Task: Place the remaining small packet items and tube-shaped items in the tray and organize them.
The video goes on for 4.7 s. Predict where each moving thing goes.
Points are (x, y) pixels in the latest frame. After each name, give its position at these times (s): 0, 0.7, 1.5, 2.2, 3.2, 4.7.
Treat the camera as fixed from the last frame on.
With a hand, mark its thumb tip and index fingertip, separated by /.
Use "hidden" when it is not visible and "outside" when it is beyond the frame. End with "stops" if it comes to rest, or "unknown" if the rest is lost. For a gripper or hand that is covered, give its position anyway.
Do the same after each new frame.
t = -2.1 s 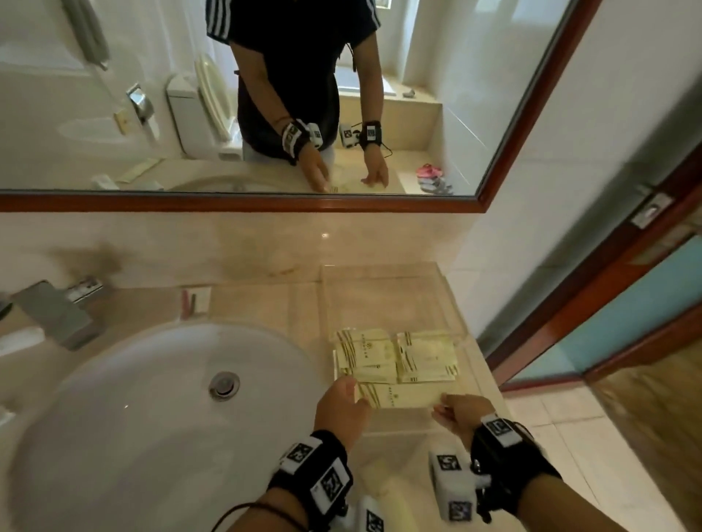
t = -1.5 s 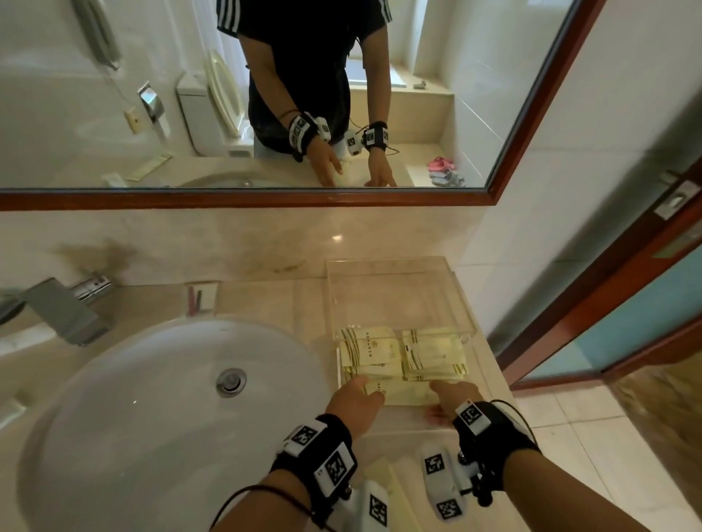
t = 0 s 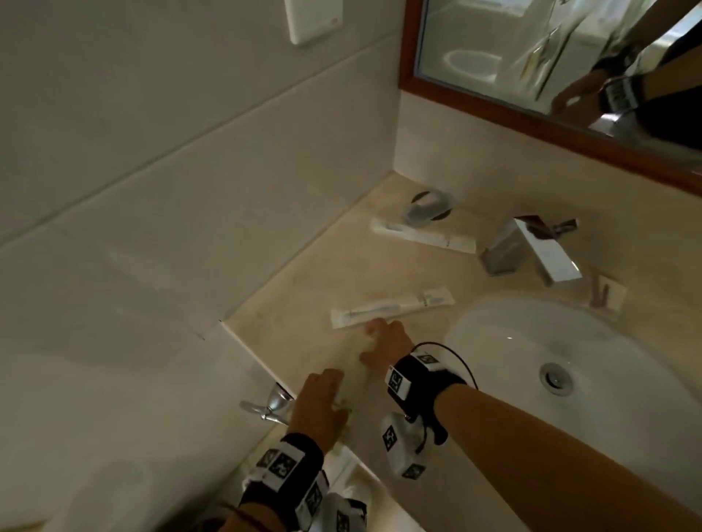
long pale yellow packet: (352, 378) (403, 387) outside outside outside hidden
left hand: (343, 408)/(342, 374) (395, 396)/(391, 381) outside outside outside outside
right hand: (360, 354)/(368, 332) (428, 370)/(421, 370) outside outside outside outside

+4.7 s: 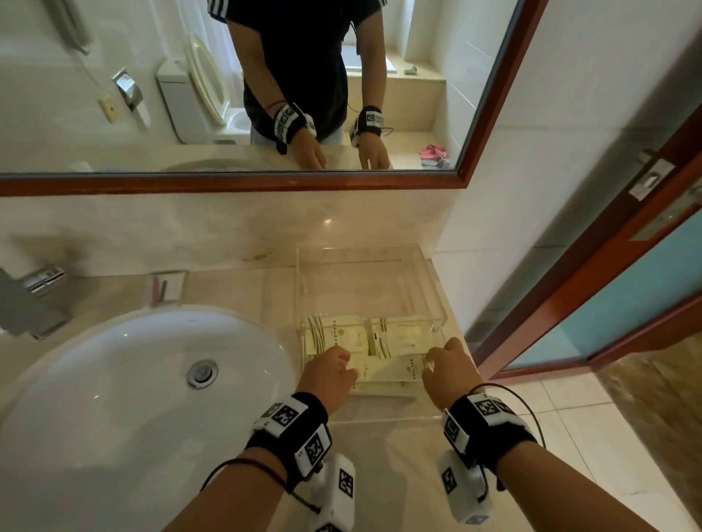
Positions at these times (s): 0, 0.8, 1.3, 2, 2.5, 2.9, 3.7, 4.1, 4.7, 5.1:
longer pale yellow packet: (386, 369) (349, 366) (349, 373) stops
small clear cotton swab packet: (167, 287) (167, 287) (167, 287) (167, 287) (167, 287) (167, 287) (161, 287) (142, 317) (276, 378) (355, 381)
left hand: (353, 368)/(351, 359) (335, 366)/(334, 337) (337, 370)/(338, 338) (349, 364)/(341, 336) (218, 356)/(230, 355) (21, 402)/(47, 395) outside (15, 390)/(29, 382) (255, 375)/(246, 382) (334, 380)/(329, 374)
right hand: (427, 366)/(424, 360) (342, 371)/(344, 328) (340, 374)/(343, 336) (366, 362)/(381, 332) (265, 355)/(267, 360) (145, 363)/(150, 364) (154, 310)/(149, 283) (140, 322)/(136, 317) (281, 383)/(295, 360) (367, 379)/(384, 373)

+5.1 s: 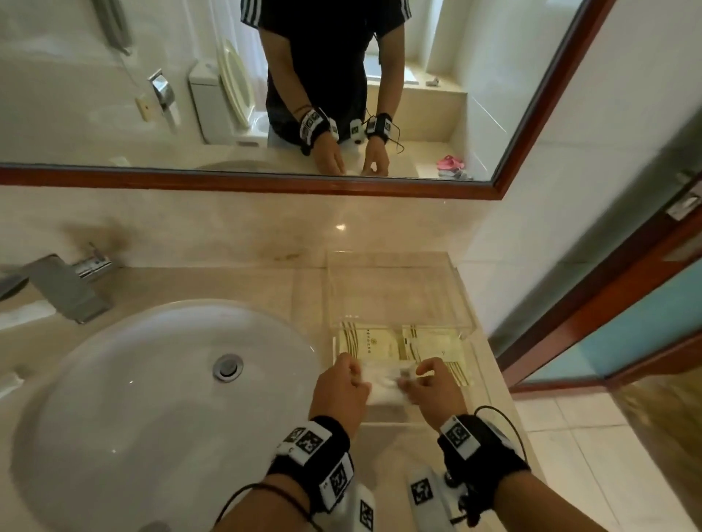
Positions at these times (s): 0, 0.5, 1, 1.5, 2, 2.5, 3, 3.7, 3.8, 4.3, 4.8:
small clear cotton swab packet: (386, 383) (364, 381) stops
clear packet with dark razor: (9, 285) (9, 285) (9, 285) (9, 285) outside outside outside (403, 383) (430, 402) (436, 378) (437, 375)
left hand: (366, 381)/(361, 374) (348, 382)/(350, 373) (339, 373)/(346, 363) (34, 376)/(63, 394) outside outside outside (356, 392)/(358, 376) (393, 409)/(394, 389) (388, 383)/(395, 369) (391, 379)/(397, 369)
right hand: (397, 381)/(415, 377) (375, 379)/(374, 375) (373, 367)/(368, 367) (84, 360)/(79, 362) outside outside outside (417, 372)/(418, 373) (444, 397)/(450, 401) (443, 379)/(441, 386) (442, 378)/(439, 403)

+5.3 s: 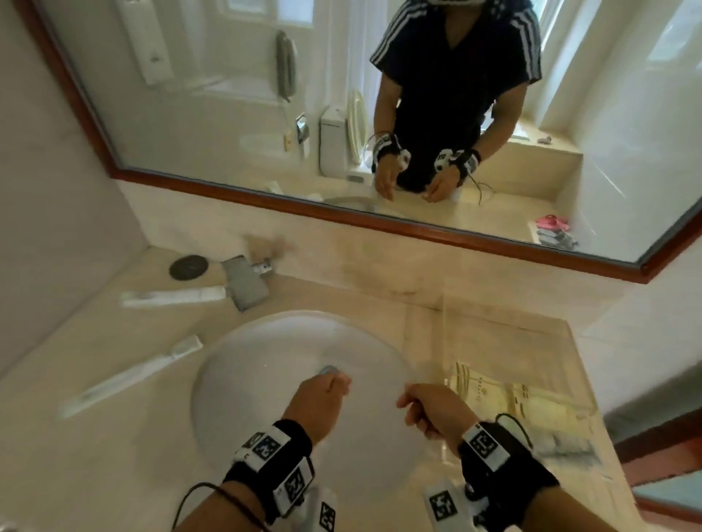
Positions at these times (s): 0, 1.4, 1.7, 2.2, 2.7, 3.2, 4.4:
long white toothbrush packet: (132, 376) (365, 404) (505, 466) (522, 473) (511, 470) stops
long white toothbrush packet: (173, 296) (173, 296) (173, 296) (173, 296) (173, 296) (173, 296) (265, 376)
left hand: (349, 372)/(354, 391) (322, 409)/(318, 405) (451, 444)/(451, 449) (478, 442)/(478, 444) (466, 437)/(472, 437) (276, 344)/(283, 341) (228, 369)/(236, 351)
right hand: (412, 386)/(404, 407) (424, 417)/(423, 416) (553, 479)/(564, 468) (565, 481)/(578, 478) (559, 468)/(559, 464) (316, 360)/(314, 363) (295, 385)/(299, 381)

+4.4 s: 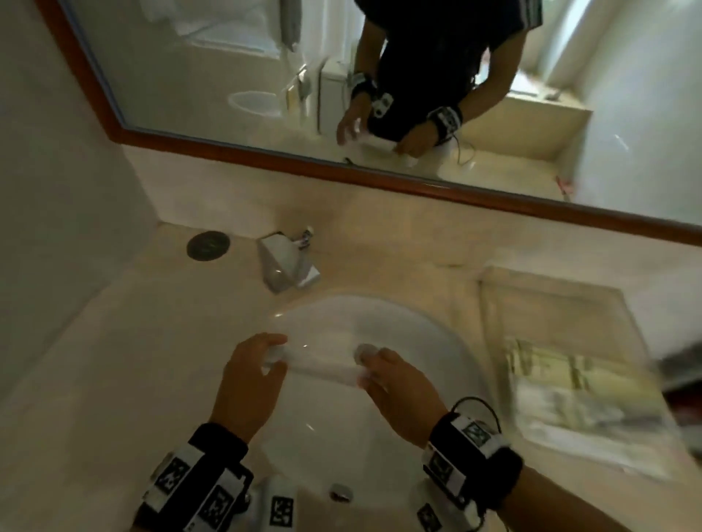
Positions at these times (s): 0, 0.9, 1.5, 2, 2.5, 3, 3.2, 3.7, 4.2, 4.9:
long white toothbrush packet: (318, 363) (609, 450) (675, 456) stops
left hand: (294, 363)/(299, 342) (564, 436)/(551, 423) (590, 436)/(575, 402) (588, 429)/(576, 395) (583, 422)/(569, 380) (579, 420)/(568, 380) (596, 414)/(572, 371) (581, 424)/(548, 392) (546, 400)/(513, 378) (540, 407)/(524, 422)
right hand: (369, 375)/(367, 370) (629, 453)/(625, 441) (629, 434)/(628, 411) (646, 441)/(634, 407) (633, 438)/(625, 392) (632, 437)/(625, 390) (620, 412)/(607, 373) (598, 410)/(590, 374) (687, 440)/(699, 428) (660, 443)/(663, 470)

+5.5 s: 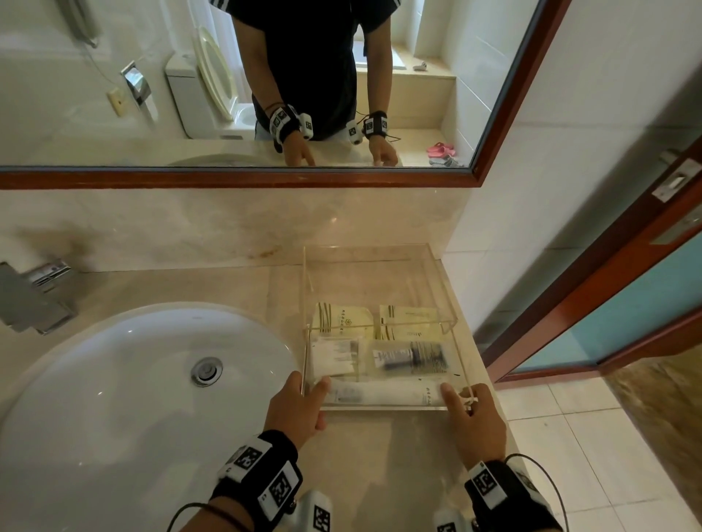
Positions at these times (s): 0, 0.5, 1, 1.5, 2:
clear acrylic drawer tray: (384, 356) (380, 334) (378, 312) (376, 300) (374, 289)
left hand: (328, 376)/(316, 394) (329, 352)/(319, 369) (326, 328)/(316, 345) (321, 334)/(313, 340) (318, 334)/(318, 329)
right hand: (445, 385)/(457, 399) (441, 348)/(451, 362) (435, 334)/(441, 344) (434, 326)/(442, 332) (429, 337)/(443, 325)

